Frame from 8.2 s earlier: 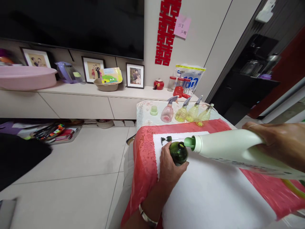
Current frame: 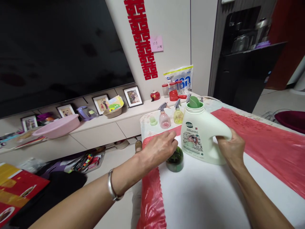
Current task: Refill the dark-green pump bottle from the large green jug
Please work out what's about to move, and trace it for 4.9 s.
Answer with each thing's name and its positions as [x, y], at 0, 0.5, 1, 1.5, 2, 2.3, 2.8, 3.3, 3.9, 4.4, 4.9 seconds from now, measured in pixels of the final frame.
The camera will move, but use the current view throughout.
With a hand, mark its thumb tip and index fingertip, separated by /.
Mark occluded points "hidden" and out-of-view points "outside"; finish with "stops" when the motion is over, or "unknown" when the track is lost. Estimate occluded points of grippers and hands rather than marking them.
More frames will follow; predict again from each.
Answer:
dark pump head with tube: [165, 137] [170, 143] [170, 143] [171, 142] [172, 143] [171, 143] [173, 141] [174, 142] stops
left hand: [168, 144]/[168, 148] [159, 150]/[160, 129] [182, 168]/[163, 143] [184, 167]/[166, 146] stops
right hand: [216, 129]/[219, 130] [214, 131]/[218, 130] [198, 153]/[196, 139] [172, 148]/[170, 136] [172, 149]/[171, 142] [172, 150]/[170, 141] [173, 150]/[176, 135] [173, 151]/[178, 133] stops

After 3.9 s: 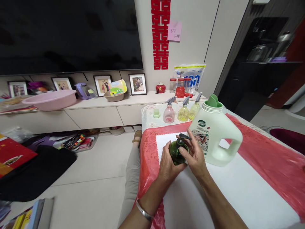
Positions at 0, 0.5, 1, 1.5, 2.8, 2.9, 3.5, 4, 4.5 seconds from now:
right hand: [181, 146]/[187, 129] [181, 146]/[189, 129] [181, 146]/[188, 129] [180, 146]/[188, 129] [181, 146]/[181, 132] [182, 145]/[181, 131] [181, 145]/[181, 132] [179, 146]/[183, 131] [179, 146]/[184, 130]

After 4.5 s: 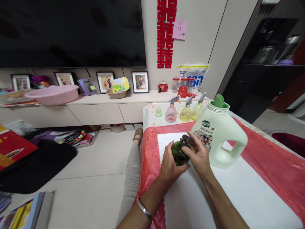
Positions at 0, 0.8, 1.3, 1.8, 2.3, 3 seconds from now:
dark-green round bottle: [180, 154] [180, 154] [180, 154] [181, 154] [179, 150] [196, 153]
dark pump head with tube: [185, 140] [185, 140] [185, 141] [185, 140] [180, 136] [211, 130]
right hand: [182, 146]/[187, 131] [184, 146]/[185, 131] [181, 147]/[185, 134] [182, 147]/[185, 135] [178, 154]/[181, 132] [196, 159]/[200, 133]

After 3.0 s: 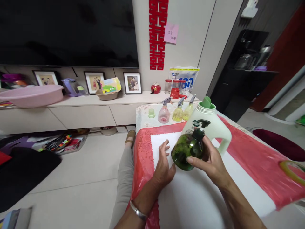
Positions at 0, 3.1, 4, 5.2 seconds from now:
dark-green round bottle: [187, 151] [228, 120] stops
dark pump head with tube: [200, 129] [233, 113] stops
yellow translucent spray bottle: hidden [256, 153] [174, 156] [169, 153]
grey trigger spray head: hidden outside [180, 141] [164, 128]
right hand: [187, 157]/[190, 133] [282, 131]/[277, 126] [171, 148]/[174, 135] [166, 163]/[168, 138]

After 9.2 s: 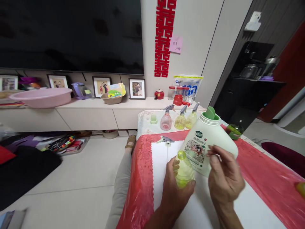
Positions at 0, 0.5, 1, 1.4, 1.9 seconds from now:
large light-green detergent jug: [208, 141] [208, 141] [207, 145] [218, 150] [248, 169]
yellow translucent spray bottle: [183, 172] [178, 166] stops
left hand: [190, 182]/[176, 158] [183, 175]/[172, 154] stops
right hand: [211, 156]/[216, 146] [226, 157]/[229, 146] [222, 145]/[221, 147] [239, 147]/[245, 153] [278, 164]/[276, 152]

